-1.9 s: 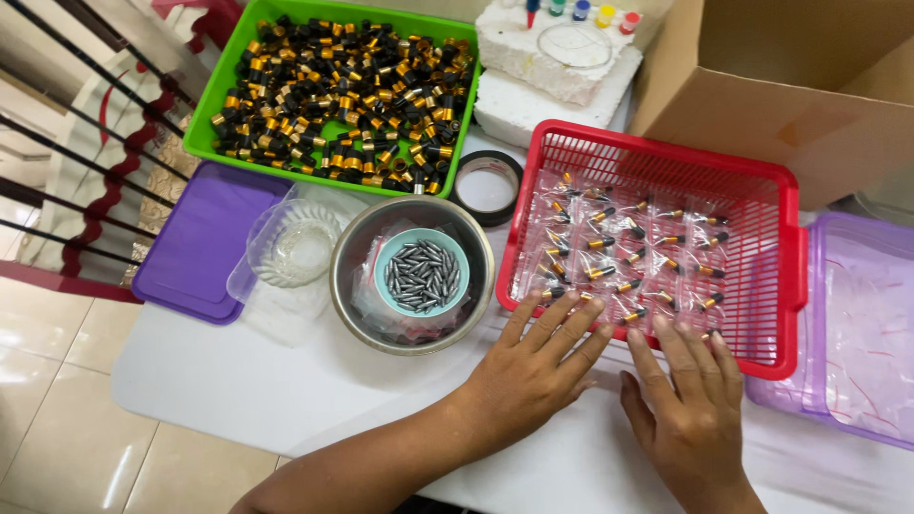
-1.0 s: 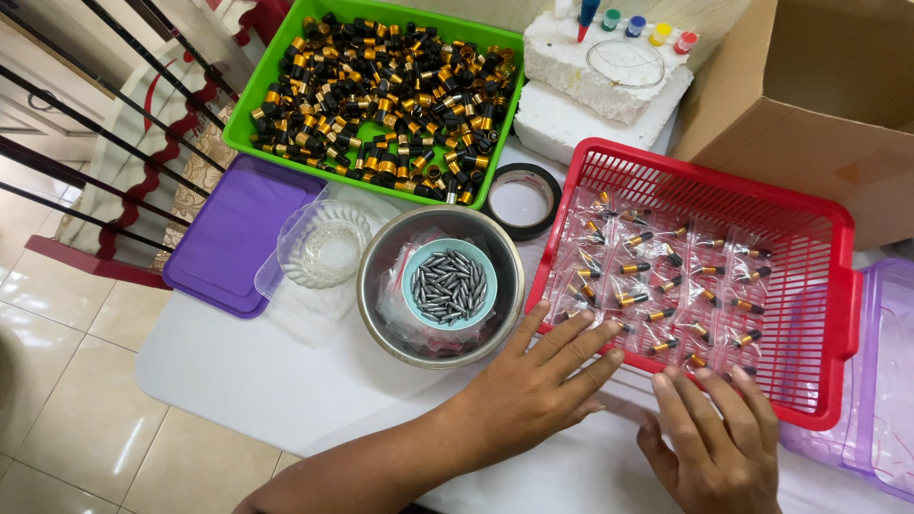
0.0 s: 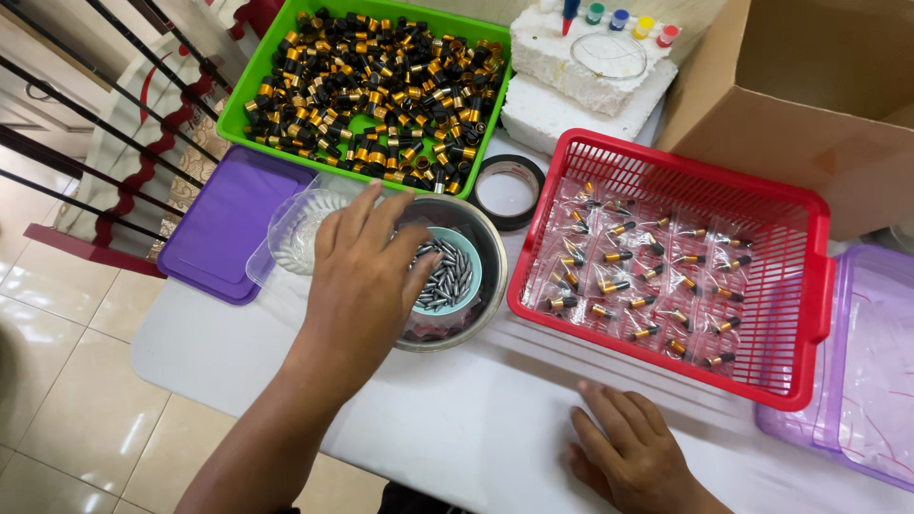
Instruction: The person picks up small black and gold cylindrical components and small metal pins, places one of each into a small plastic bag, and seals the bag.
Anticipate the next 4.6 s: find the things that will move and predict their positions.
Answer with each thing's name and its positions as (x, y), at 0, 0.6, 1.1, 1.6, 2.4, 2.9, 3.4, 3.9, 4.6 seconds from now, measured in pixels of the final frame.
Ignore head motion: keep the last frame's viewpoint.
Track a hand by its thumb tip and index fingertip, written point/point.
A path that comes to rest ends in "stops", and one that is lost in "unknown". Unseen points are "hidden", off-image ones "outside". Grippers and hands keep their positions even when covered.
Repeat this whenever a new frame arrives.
black and gold cylindrical component: hidden hidden hidden hidden hidden (436, 268) (458, 274) stops
left hand: (433, 259)/(424, 243) (380, 162)/(388, 164) (353, 130)/(355, 125) (379, 138)/(375, 146) (372, 135)/(363, 124) (433, 284)/(445, 263) (449, 290)/(456, 256) (654, 458)/(648, 446) (624, 425)/(625, 417)
right hand: (568, 450)/(574, 419) (575, 452)/(576, 424) (579, 449)/(587, 427) (574, 448)/(586, 422) (571, 445)/(576, 402) (573, 441)/(573, 404) (582, 442)/(587, 416) outside outside/(907, 357)

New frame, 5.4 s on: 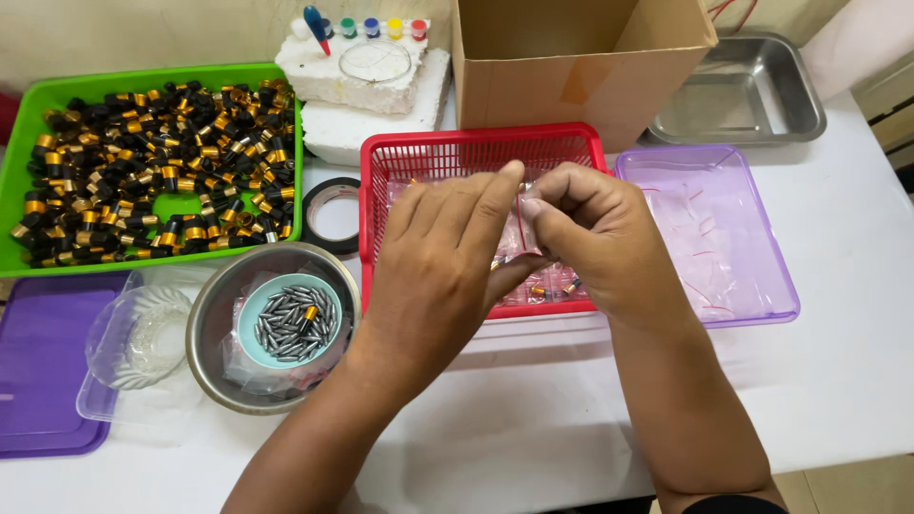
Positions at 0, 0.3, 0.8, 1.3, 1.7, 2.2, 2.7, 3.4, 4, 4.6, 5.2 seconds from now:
small clear zip bag: (520, 228) (510, 233) (508, 239) (497, 255) (515, 274) (523, 286) (526, 285) (531, 288) (480, 256) (324, 247) (350, 254)
left hand: (551, 258)/(519, 181) (537, 252)/(512, 201) (537, 268)/(516, 216) (546, 279)/(517, 248) (552, 294)/(516, 276) (552, 316)/(541, 290) (554, 315)/(540, 284) (555, 315)/(539, 296) (512, 276)/(486, 249) (379, 283)/(331, 223) (409, 282)/(368, 225)
right hand: (530, 213)/(538, 230) (523, 224)/(520, 234) (628, 288)/(561, 199) (629, 361)/(544, 213) (739, 354)/(557, 225) (752, 342)/(539, 238) (738, 326)/(534, 224) (728, 342)/(533, 211) (768, 310)/(607, 175) (324, 318)/(310, 301) (337, 286)/(306, 266)

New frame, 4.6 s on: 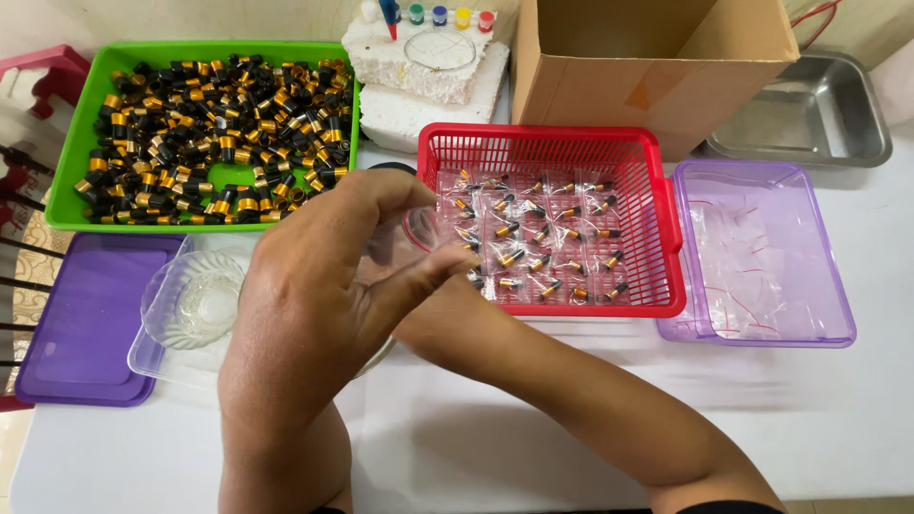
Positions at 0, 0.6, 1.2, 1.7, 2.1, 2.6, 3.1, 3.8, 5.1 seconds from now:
black and gold cylindrical component: hidden hidden hidden (626, 178) (589, 206) (573, 222) (537, 230) (543, 224) (529, 228)
small clear zip bag: (416, 231) (440, 241) (465, 212) (515, 203) (543, 229) (550, 227) (542, 226) (548, 218) (537, 224)
left hand: (467, 273)/(423, 208) (495, 274)/(462, 214) (502, 236)/(484, 181) (537, 231)/(529, 171) (570, 249)/(566, 206) (574, 256)/(564, 210) (572, 251)/(559, 208) (554, 254)/(548, 205) (553, 256)/(544, 247)
right hand: (375, 302)/(364, 285) (386, 272)/(359, 249) (512, 226)/(496, 213) (626, 200)/(635, 182) (598, 225)/(608, 199) (582, 238)/(589, 218) (582, 240)/(566, 232) (583, 241)/(568, 218) (571, 251)/(549, 239)

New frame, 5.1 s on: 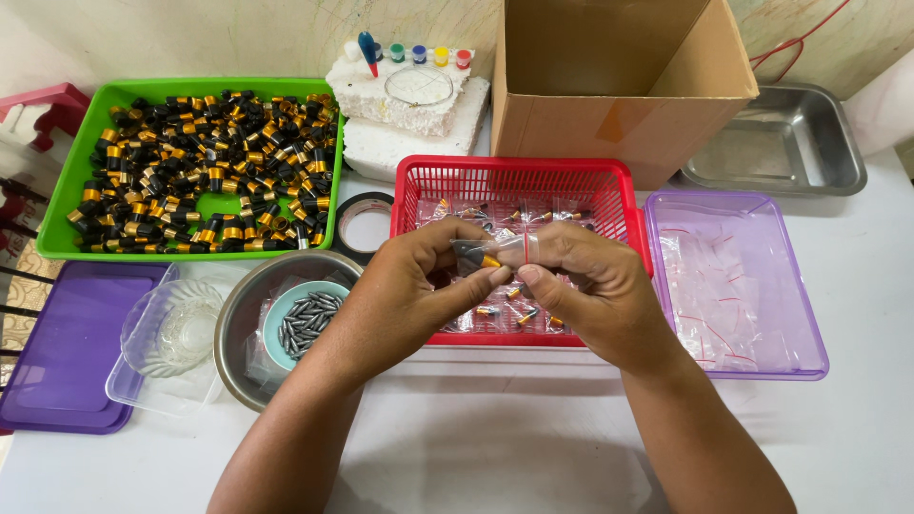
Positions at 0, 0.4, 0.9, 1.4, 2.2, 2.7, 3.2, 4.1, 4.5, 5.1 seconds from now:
black and gold cylindrical component: (481, 258) (475, 260) (492, 266) (510, 271) hidden hidden hidden hidden hidden hidden
small clear zip bag: (494, 253) (489, 253) (501, 262) (504, 261) (495, 262) (490, 269) (507, 268) (501, 267) (501, 274) (515, 296)
left hand: (508, 284)/(501, 276) (503, 277)/(502, 271) (520, 276)/(513, 275) (513, 269)/(507, 271) (519, 266)/(511, 264) (516, 271)/(504, 269) (524, 276)/(514, 270) (523, 274)/(515, 268) (527, 285)/(521, 282) (532, 316)/(522, 306)
right hand: (528, 279)/(508, 267) (525, 275)/(530, 255) (530, 266)/(527, 269) (538, 264)/(536, 264) (527, 265)/(516, 270) (525, 275)/(514, 270) (536, 275)/(539, 279) (530, 276)/(527, 278) (529, 296)/(524, 300) (541, 322)/(568, 341)

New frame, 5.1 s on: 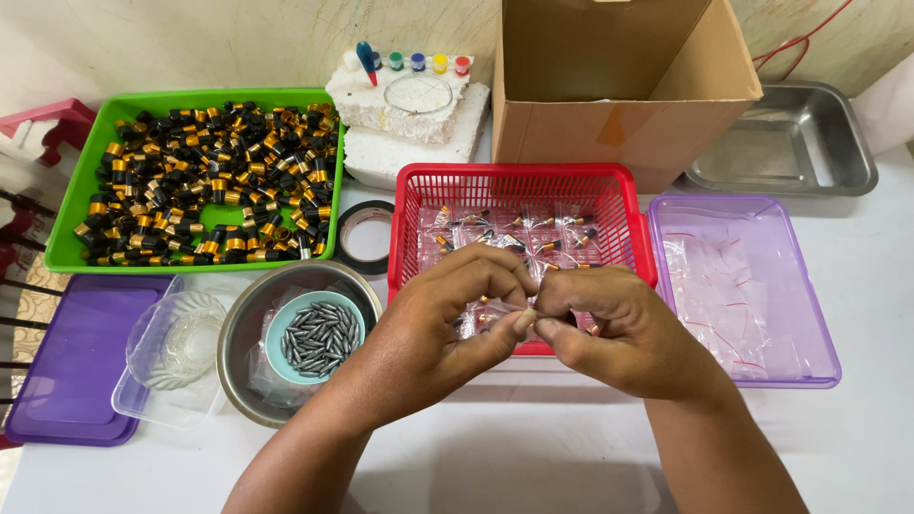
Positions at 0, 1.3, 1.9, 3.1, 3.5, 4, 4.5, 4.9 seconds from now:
black and gold cylindrical component: hidden (532, 279) (559, 260) (658, 210) (573, 294) (540, 307) (513, 317) (496, 323)
small clear zip bag: (514, 308) (537, 276) (562, 256) (665, 193) (561, 272) (488, 311) (484, 324) (494, 324)
small metal pin: hidden (514, 273) (528, 260) hidden hidden hidden hidden hidden
left hand: (531, 329)/(521, 320) (458, 289)/(450, 285) (151, 326)/(179, 316) (253, 304)/(261, 303) (273, 284)/(277, 284) (304, 280)/(304, 280) (294, 285)/(295, 284) (290, 285)/(291, 284)
right hand: (541, 334)/(569, 353) (568, 286)/(560, 285) (602, 258)/(603, 256) (685, 199)/(676, 202) (573, 285)/(557, 280) (506, 337)/(502, 328) (501, 344)/(498, 333) (507, 310)/(514, 304)

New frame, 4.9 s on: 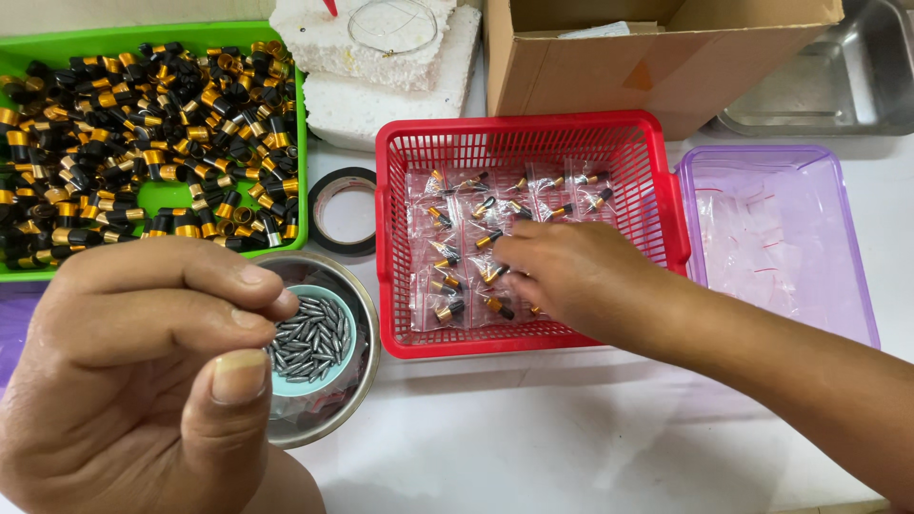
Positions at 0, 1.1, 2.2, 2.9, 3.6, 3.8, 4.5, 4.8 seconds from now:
left hand: (240, 354)/(245, 335) (262, 389)/(253, 360) (351, 385)/(340, 359) (443, 304)/(423, 293) stops
right hand: (514, 287)/(520, 279) (826, 274)/(813, 221) (739, 306)/(762, 257) (589, 410)/(607, 351) (659, 394)/(746, 331) (652, 399)/(699, 326) (692, 329)/(775, 263) (715, 349)/(767, 290)

